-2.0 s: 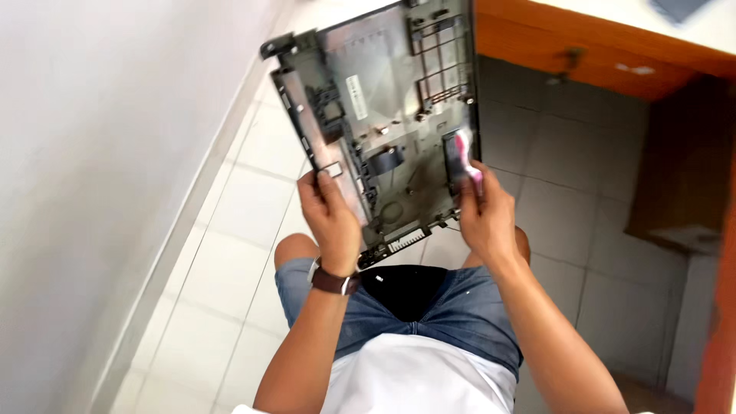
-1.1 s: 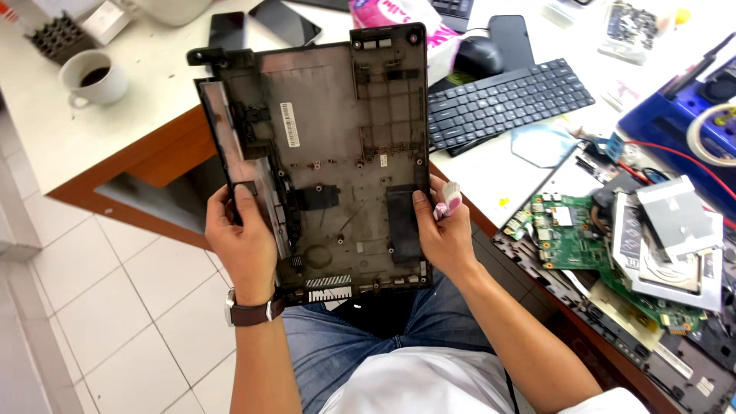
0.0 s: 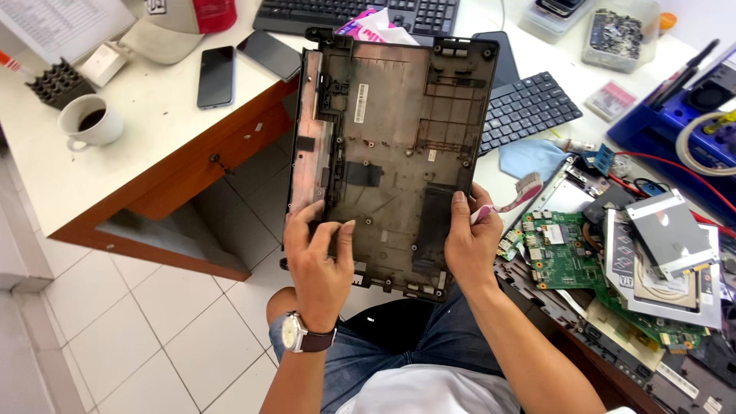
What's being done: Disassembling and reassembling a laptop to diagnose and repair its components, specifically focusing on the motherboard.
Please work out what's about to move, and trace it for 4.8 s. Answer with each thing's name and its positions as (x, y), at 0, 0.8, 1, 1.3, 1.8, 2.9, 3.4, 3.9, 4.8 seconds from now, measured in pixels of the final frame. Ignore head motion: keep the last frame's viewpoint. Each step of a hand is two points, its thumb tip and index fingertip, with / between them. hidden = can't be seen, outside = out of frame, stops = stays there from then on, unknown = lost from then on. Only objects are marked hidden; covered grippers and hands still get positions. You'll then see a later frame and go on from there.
black laptop bottom case: (385, 163) (544, 140) (550, 134) (506, 134) (497, 116) stops
pink and white toothbrush: (501, 207) (671, 184) (673, 172) (623, 155) (570, 128) (617, 171) outside outside outside
left hand: (352, 222)/(342, 230) (482, 254)/(482, 212) (468, 224)/(486, 200) (439, 202)/(469, 180) (436, 177)/(464, 163) (586, 209)/(580, 195) (680, 275)/(630, 202) (674, 247)/(613, 200) (703, 249)/(627, 199)
right hand: (463, 194)/(457, 183) (606, 179)/(651, 155) (608, 170)/(655, 144) (572, 159)/(607, 142) (531, 153)/(563, 137) (599, 222)/(604, 185) outside (718, 267)/(725, 241) (681, 247)/(705, 256)

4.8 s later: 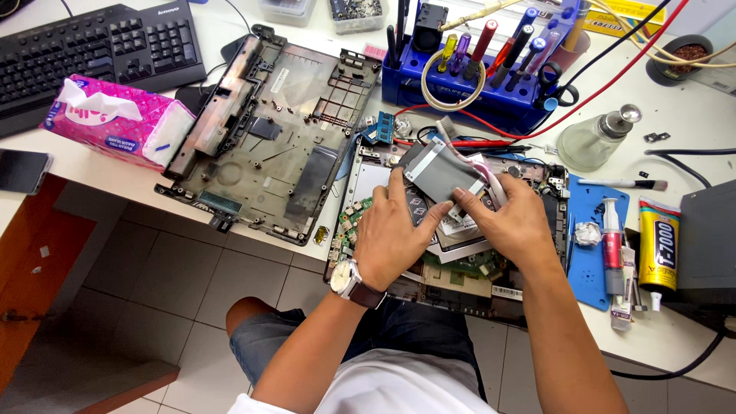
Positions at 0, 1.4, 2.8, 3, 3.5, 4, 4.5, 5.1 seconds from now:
pink and white toothbrush: (477, 167) (607, 203) (598, 252) stops
stack of grey drive and hard drive caddy: (449, 193) (507, 203) (302, 150) (288, 142) (265, 148) (276, 153) stops
heatsink with copper pipe: (422, 162) (422, 162) (422, 162) (422, 162) (422, 162) (422, 162) (416, 181) (288, 141)
left hand: (449, 201)/(396, 170) (496, 182)/(475, 170) (218, 183)/(204, 159) (215, 199)/(207, 176) (305, 200)/(269, 145) (317, 205)/(285, 163) (359, 194)/(339, 162) (274, 187)/(271, 199)
right hand: (452, 192)/(480, 183) (614, 231)/(620, 226) (304, 129)/(322, 112) (299, 110)/(319, 98) (261, 108)/(281, 114) (352, 152)/(355, 111) (422, 216)/(428, 210) (303, 171)/(307, 163)

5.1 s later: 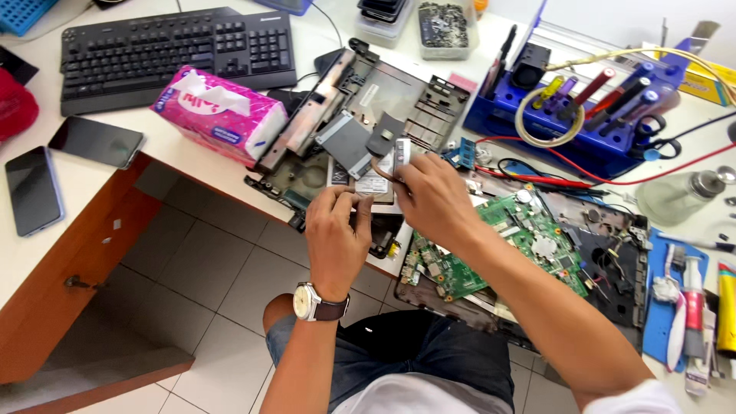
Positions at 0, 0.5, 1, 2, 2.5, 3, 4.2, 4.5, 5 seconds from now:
heatsink with copper pipe: (383, 155) (351, 151) stops
green laptop motherboard: (506, 244) (506, 244) (514, 251) (509, 177) (491, 179) (484, 190) (447, 205) (447, 211) (589, 200)
blue and black screwdriver: hidden hidden hidden (581, 263) (547, 240) hidden hidden (418, 160) (418, 160)
left hand: (369, 198)/(361, 208) (400, 209)/(385, 217) (491, 302)/(480, 224) (478, 236)/(429, 160) (465, 242)/(404, 169) (460, 258)/(396, 185) (437, 282)/(380, 218) (449, 283)/(406, 223) (563, 261)/(562, 219)
right hand: (393, 185)/(398, 178) (491, 230)/(503, 202) (525, 258)/(550, 215) (604, 230)/(605, 211) (541, 244)/(550, 229) (525, 218)/(523, 197) (434, 179)/(430, 164) (500, 186)/(488, 167) (644, 247)/(653, 206)

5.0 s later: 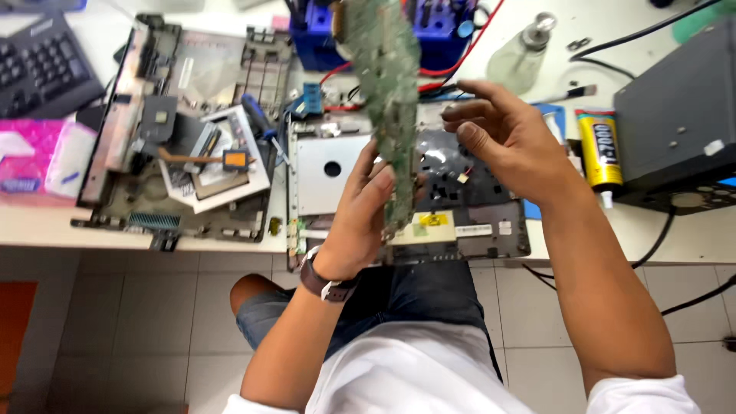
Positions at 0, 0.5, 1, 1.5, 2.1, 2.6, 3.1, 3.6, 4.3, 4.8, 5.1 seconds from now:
green laptop motherboard: (389, 103) (391, 130) (392, 142) (399, 143) (413, 129) (428, 141) (441, 144) (436, 153) (433, 146) stops
left hand: (387, 174)/(390, 132) (407, 211)/(424, 168) (395, 210)/(415, 185) (403, 212)/(416, 188) (391, 178)/(431, 175) (380, 163)/(438, 176) (319, 142)/(388, 143) (341, 147)/(359, 131) (339, 141)/(353, 117) (324, 143)/(333, 121) (328, 140)/(338, 117)
right hand: (460, 128)/(459, 84) (522, 139)/(507, 127) (466, 166)/(481, 154) (482, 154)/(490, 138) (524, 145)/(501, 130) (489, 140)/(523, 86) (504, 135)/(509, 124) (500, 149)/(501, 146) (519, 138)/(509, 137) (541, 134)/(499, 140) (541, 134)/(498, 140)

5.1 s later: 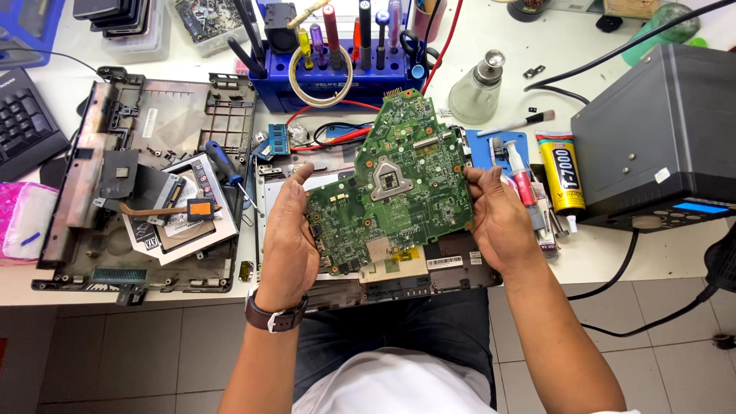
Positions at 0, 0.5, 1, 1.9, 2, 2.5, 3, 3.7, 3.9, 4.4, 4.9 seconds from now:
green laptop motherboard: (391, 186) (390, 191) (405, 218) (389, 196) (376, 191) (468, 183) (534, 174) (474, 196) (462, 200) (447, 200) (444, 195)
left hand: (289, 189)/(300, 161) (282, 191)/(298, 163) (308, 191)/(286, 168) (316, 207)/(309, 185) (319, 212)/(302, 182) (462, 269)/(440, 186) (432, 224)/(423, 170) (411, 212)/(398, 172) (407, 217)/(392, 180) (379, 210)/(381, 184) (375, 206)/(379, 180)
right hand: (500, 167)/(461, 173) (470, 186)/(463, 175) (433, 216)/(458, 217) (474, 190)/(470, 164) (452, 210)/(470, 160) (470, 245)/(479, 177) (555, 227)/(512, 178) (513, 219)/(496, 188) (500, 221)/(507, 195) (539, 211)/(486, 185) (542, 208)/(481, 185)

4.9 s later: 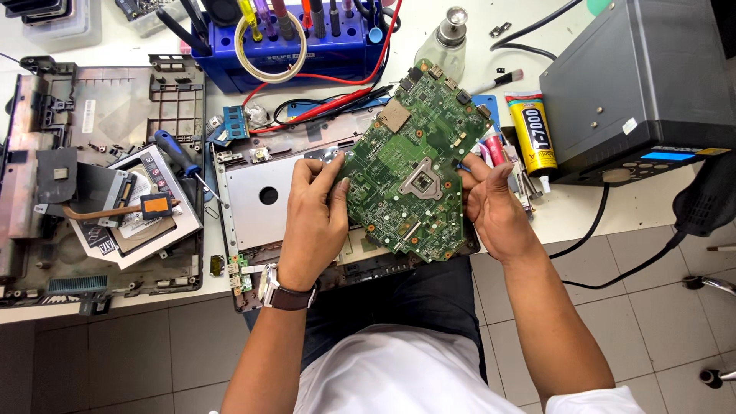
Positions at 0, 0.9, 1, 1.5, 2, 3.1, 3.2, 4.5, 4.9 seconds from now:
green laptop motherboard: (414, 163) (423, 153) (424, 156) (426, 161) (418, 169) (415, 174) (420, 165) (405, 169) (411, 213)
left hand: (342, 181)/(344, 154) (346, 159)/(355, 152) (347, 157)/(356, 151) (335, 172)/(346, 146) (331, 176)/(339, 150) (338, 178)/(353, 169) (336, 176)/(353, 167) (345, 192)/(371, 195) (366, 170)/(364, 206)
right hand: (513, 168)/(452, 151) (492, 175)/(467, 151) (494, 174)/(467, 150) (486, 176)/(466, 153) (436, 207)/(464, 184) (425, 214)/(469, 147) (431, 214)/(474, 144) (367, 236)/(364, 201) (449, 166)/(443, 149)

